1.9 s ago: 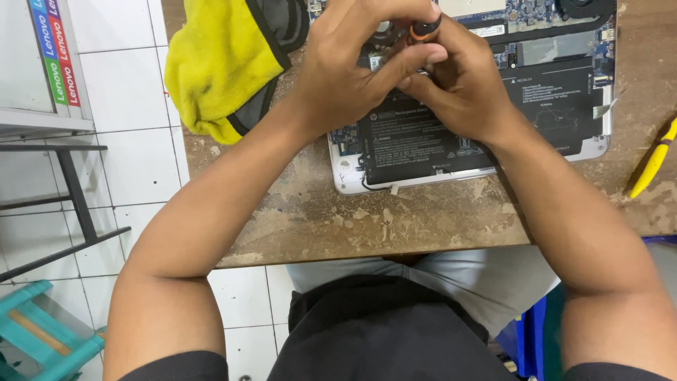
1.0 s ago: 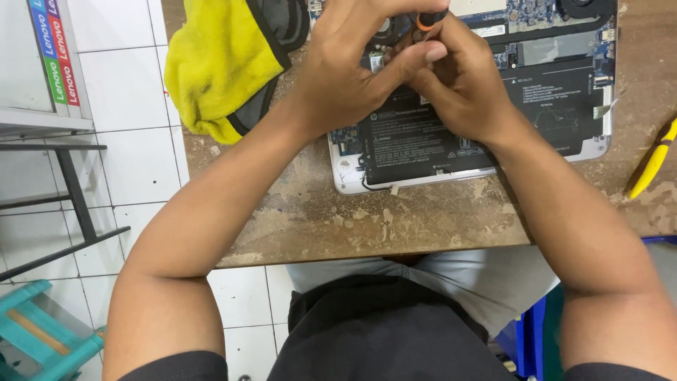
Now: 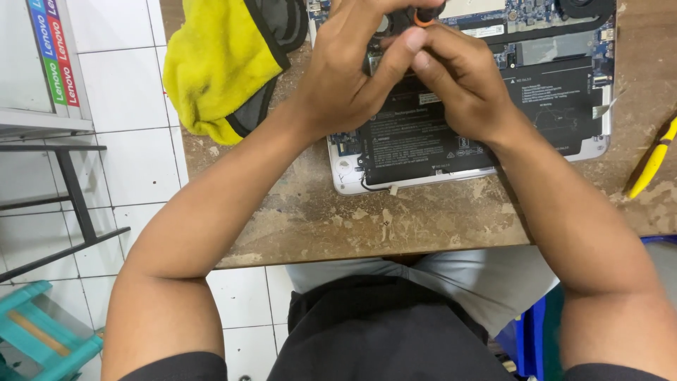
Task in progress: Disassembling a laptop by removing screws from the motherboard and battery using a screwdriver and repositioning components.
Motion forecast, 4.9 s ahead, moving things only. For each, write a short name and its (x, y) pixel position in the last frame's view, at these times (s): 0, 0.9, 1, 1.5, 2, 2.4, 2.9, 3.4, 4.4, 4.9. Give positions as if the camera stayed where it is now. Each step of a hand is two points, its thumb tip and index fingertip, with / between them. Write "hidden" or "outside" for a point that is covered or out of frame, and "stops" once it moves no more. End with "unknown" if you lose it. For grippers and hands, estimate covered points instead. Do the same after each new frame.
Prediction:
orange and black screwdriver: (422, 22) (423, 25) (422, 33) (420, 37) (419, 42) (419, 41) (420, 42) (418, 43) (422, 22) (428, 29)
left hand: (414, 35)/(430, 3) (423, 36)/(443, 6) (432, 45)/(439, 15) (436, 48)/(435, 21) (443, 59)/(434, 27) (439, 54)/(433, 22) (442, 61)/(433, 23) (442, 65)/(435, 20) (423, 39)/(434, 5) unknown
right hand: (416, 56)/(389, 43) (415, 57)/(388, 42) (411, 67)/(391, 51) (392, 74)/(400, 53) (399, 67)/(402, 46) (402, 64)/(400, 38) (397, 61)/(401, 54) (402, 58)/(401, 59) (412, 57)/(394, 52) (410, 55)/(406, 52)

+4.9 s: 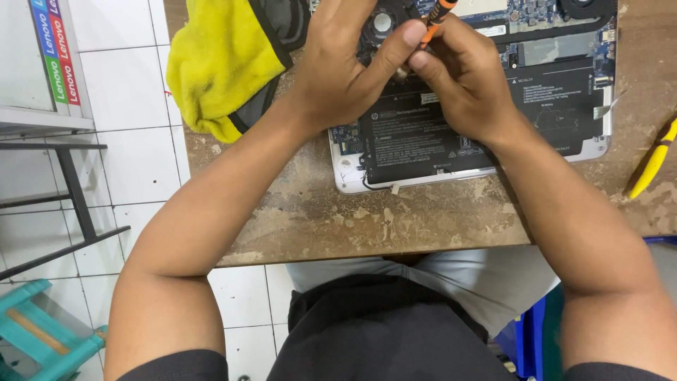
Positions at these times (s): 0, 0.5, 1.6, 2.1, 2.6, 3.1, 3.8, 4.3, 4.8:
orange and black screwdriver: (431, 30) (442, 30) (447, 28) (447, 28) (449, 27) (452, 24) (455, 27) (456, 31) (455, 35)
right hand: (413, 56)/(408, 52) (425, 44)/(425, 23) (418, 42)/(440, 39) (414, 46)/(443, 41) (417, 40)/(442, 37) (424, 32)/(446, 33) (429, 32)/(443, 25) (436, 40)/(446, 24) (436, 44)/(446, 26)

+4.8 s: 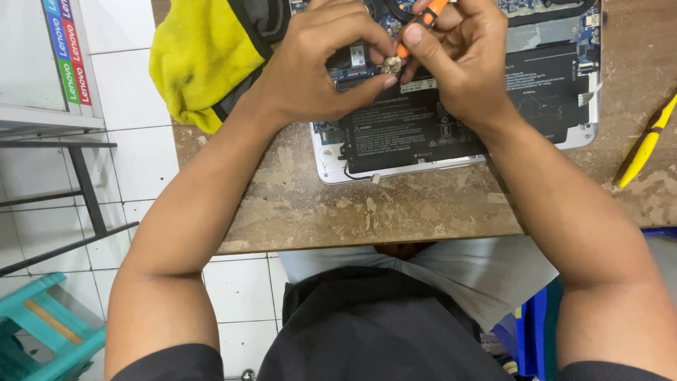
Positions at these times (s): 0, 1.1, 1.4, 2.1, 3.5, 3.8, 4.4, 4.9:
orange and black screwdriver: (425, 20) hidden hidden hidden (505, 3) (510, 5) (495, 28) (515, 8)
yellow and grey cloth: (212, 55) (212, 55) (212, 55) (212, 55) (212, 55) (212, 55) (192, 65) outside
opened silver laptop: (447, 59) (447, 59) (447, 59) (443, 67) (429, 63) (415, 83) (421, 80) (421, 80)
left hand: (401, 73)/(388, 59) (388, 46)/(412, 43) (394, 51)/(413, 47) (418, 78)/(424, 36) (440, 173)/(439, 68) (415, 190)/(418, 90) (231, 53)/(220, 8) outside

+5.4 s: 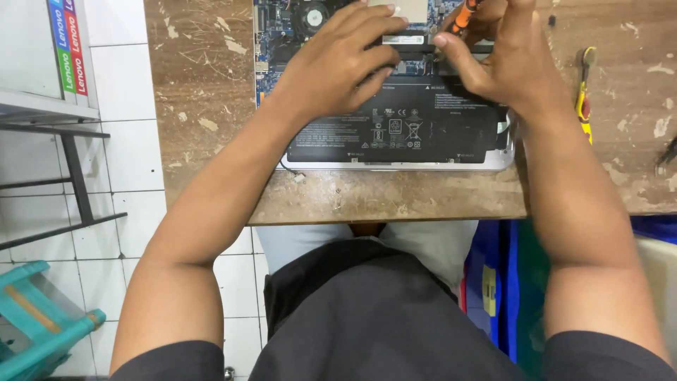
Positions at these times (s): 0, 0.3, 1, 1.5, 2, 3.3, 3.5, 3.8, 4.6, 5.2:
orange and black screwdriver: (462, 18) (464, 22) (459, 34) (456, 38) (453, 39) (443, 38) (423, 39) (417, 38) (406, 42) (395, 44)
left hand: (387, 69)/(390, 62) (389, 73)/(389, 63) (402, 126)/(420, 66) (398, 127)/(421, 50) (369, 66)/(407, 25) (358, 52)/(396, 24) (359, 51)/(396, 22) (361, 48)/(398, 29) (366, 46)/(393, 42) (369, 38)/(391, 42)
right hand: (438, 38)/outside (440, 41)/(478, 9) (436, 55)/(474, 5) (431, 59)/(468, 5) (427, 63)/(467, 6) (410, 60)/(464, 1) (397, 59)/(440, 3) (393, 60)/(432, 4) (378, 60)/(411, 6) (378, 64)/(391, 11)

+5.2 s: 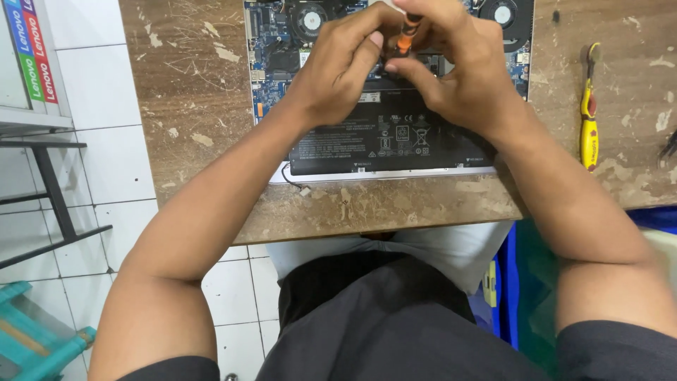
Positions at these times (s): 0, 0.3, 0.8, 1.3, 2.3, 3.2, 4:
orange and black screwdriver: (406, 38) (416, 30) (420, 26) (409, 41) (415, 32) (425, 27) (408, 38)
left hand: (381, 33)/(404, 37) (378, 40)/(408, 33) (373, 40)/(403, 22) (380, 46)/(408, 24) (378, 54)/(407, 32) (382, 50)/(408, 26) (377, 52)/(408, 24)
right hand: (386, 60)/(404, 2) (383, 50)/outside (386, 47)/outside (408, 56)/outside (391, 64)/outside (403, 61)/outside (392, 69)/(419, 5)

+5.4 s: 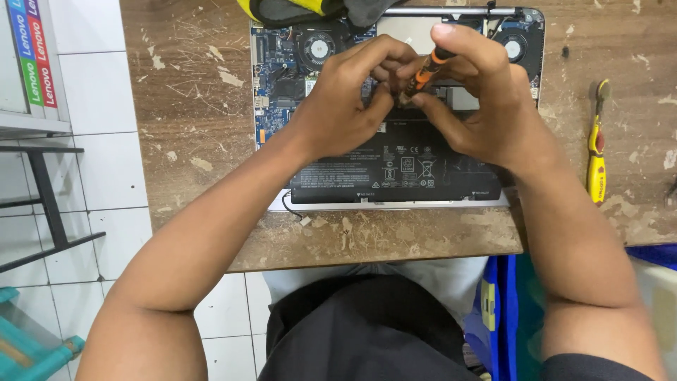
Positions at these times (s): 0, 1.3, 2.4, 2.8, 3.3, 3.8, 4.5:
orange and black screwdriver: (423, 76) (423, 67) (418, 77) (409, 85) (410, 84) (413, 82) (425, 77)
left hand: (385, 87)/(411, 76) (425, 93)/(396, 82) (431, 97)/(423, 58) (427, 97)/(396, 92) (428, 90)/(394, 93) (429, 91)/(393, 95) (429, 90)/(418, 76)
right hand: (417, 97)/(441, 33) (406, 95)/(441, 53) (411, 92)/(411, 83) (400, 96)/(419, 85) (400, 94)/(417, 81) (389, 105)/(409, 86) (416, 88)/(421, 86)

